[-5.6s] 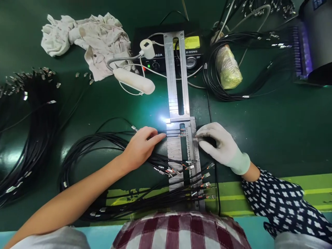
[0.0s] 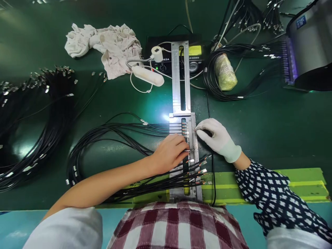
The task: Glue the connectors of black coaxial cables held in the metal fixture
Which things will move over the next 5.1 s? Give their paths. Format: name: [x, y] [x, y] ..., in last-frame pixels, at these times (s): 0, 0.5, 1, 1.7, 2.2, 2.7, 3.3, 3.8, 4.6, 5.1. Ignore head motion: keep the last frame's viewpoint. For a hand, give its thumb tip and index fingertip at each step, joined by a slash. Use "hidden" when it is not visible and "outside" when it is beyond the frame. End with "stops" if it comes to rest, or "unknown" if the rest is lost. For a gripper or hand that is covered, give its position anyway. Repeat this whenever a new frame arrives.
bundle of black coaxial cables: [105, 131] [110, 130] [110, 130] [108, 128] [110, 127] [110, 127] [105, 130] [106, 129] [110, 127] [105, 131]
left hand: [189, 152]/[187, 150] [170, 152]/[172, 148] [154, 146]/[154, 147] [159, 142]/[171, 139] [159, 141]/[171, 139] [163, 144]/[175, 140] [160, 152]/[163, 149] [167, 146]/[175, 144] [169, 146]/[176, 144] [162, 151]/[170, 146]
right hand: [198, 130]/[197, 133] [199, 131]/[197, 133] [188, 148]/[189, 146] [198, 130]/[196, 129] [199, 129]/[196, 130] [198, 129]/[196, 130] [193, 167]/[185, 166] [206, 135]/[201, 137] [202, 135]/[200, 138] [203, 135]/[200, 137]

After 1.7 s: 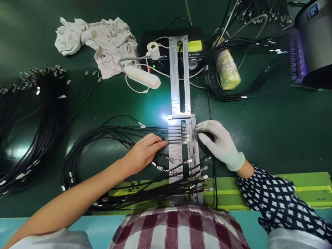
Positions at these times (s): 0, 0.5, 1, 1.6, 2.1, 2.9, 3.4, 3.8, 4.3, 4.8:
bundle of black coaxial cables: [101, 134] [103, 133] [103, 133] [99, 135] [99, 136] [103, 133] [99, 137] [93, 140] [96, 138] [96, 137]
left hand: [157, 147]/[170, 144] [157, 146]/[170, 143] [162, 149]/[174, 144] [159, 157]/[162, 153] [166, 151]/[175, 149] [168, 151]/[175, 149] [160, 156]/[169, 150] [148, 170]/[151, 169] [159, 157]/[161, 155] [153, 157]/[159, 156]
right hand: [199, 133]/[196, 133] [199, 133]/[196, 134] [199, 133]/[196, 133] [193, 175]/[185, 174] [207, 139]/[202, 142] [203, 140]/[200, 142] [204, 139]/[200, 140] [193, 167]/[187, 164] [194, 172]/[187, 170] [204, 147]/[199, 149]

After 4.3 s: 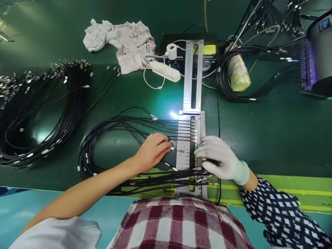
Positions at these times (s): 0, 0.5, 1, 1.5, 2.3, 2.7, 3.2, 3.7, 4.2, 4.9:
slotted metal fixture: [191, 135] [191, 135] [191, 135] [191, 135] [191, 135] [191, 135] [191, 135] [191, 135] [191, 135] [194, 125]
bundle of black coaxial cables: [116, 123] [117, 122] [124, 120] [126, 119] [118, 124] [117, 125] [118, 123] [121, 122] [124, 122] [116, 125]
left hand: [169, 148]/[170, 147] [163, 146]/[168, 146] [177, 142]/[185, 142] [184, 146]/[191, 144] [172, 172]/[176, 167] [175, 168]/[180, 167] [160, 154]/[167, 152] [176, 150]/[186, 147] [175, 149]/[184, 147] [174, 173]/[174, 153]
right hand: [202, 162]/[196, 160] [213, 141]/[207, 142] [211, 138]/[206, 140] [210, 138]/[204, 140] [209, 180]/[199, 183] [210, 157]/[203, 159] [214, 150]/[207, 153] [213, 148]/[206, 153] [211, 140]/[208, 135] [201, 122]/[203, 118]

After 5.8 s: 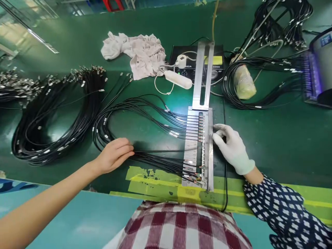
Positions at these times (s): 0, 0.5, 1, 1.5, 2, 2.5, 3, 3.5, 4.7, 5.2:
bundle of black coaxial cables: [114, 111] [123, 109] [131, 105] [133, 105] [134, 105] [127, 107] [130, 107] [133, 106] [128, 107] [133, 107]
left hand: [131, 151]/[133, 153] [183, 149]/[188, 148] [174, 143]/[186, 142] [176, 144]/[189, 142] [176, 145]/[188, 143] [173, 162]/[174, 161] [178, 160]/[182, 161] [172, 145]/[185, 146] [174, 166]/[174, 168] [185, 152]/[192, 151]
right hand: [214, 134]/[214, 128] [219, 133]/[216, 128] [219, 133]/[216, 128] [218, 133]/[215, 128] [217, 133]/[214, 129] [218, 141]/[215, 136] [218, 140]/[214, 136] [217, 140]/[214, 135] [218, 148]/[214, 143] [218, 146]/[214, 143]

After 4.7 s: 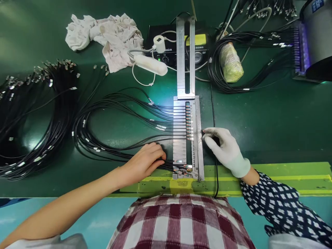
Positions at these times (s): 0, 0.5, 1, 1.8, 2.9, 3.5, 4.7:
bundle of black coaxial cables: [101, 104] [106, 104] [109, 102] [102, 106] [107, 103] [109, 103] [104, 106]
left hand: [164, 161]/[164, 163] [173, 146]/[181, 144] [171, 145]/[181, 143] [168, 160]/[168, 163] [171, 149]/[174, 146] [167, 152]/[177, 147] [167, 154]/[177, 152]

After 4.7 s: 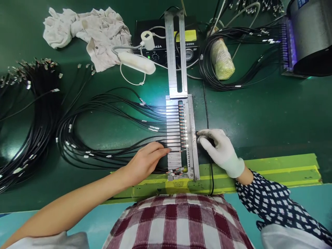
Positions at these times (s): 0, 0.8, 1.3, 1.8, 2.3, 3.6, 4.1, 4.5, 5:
bundle of black coaxial cables: [87, 108] [94, 105] [88, 107] [83, 111] [89, 108] [94, 106] [95, 106] [87, 109] [81, 113]
left hand: [160, 154]/[172, 152] [166, 155]/[176, 150] [165, 157]/[176, 151] [156, 168]/[160, 168] [156, 169]/[159, 171] [165, 158]/[177, 154] [165, 159]/[178, 155] [163, 164]/[173, 158] [160, 167]/[166, 166]
right hand: [202, 137]/[198, 136] [201, 137]/[198, 136] [202, 137]/[197, 135] [202, 141]/[198, 139] [202, 141]/[199, 140] [202, 141]/[198, 140] [202, 141]/[198, 140] [203, 142]/[199, 142] [202, 145]/[199, 144]

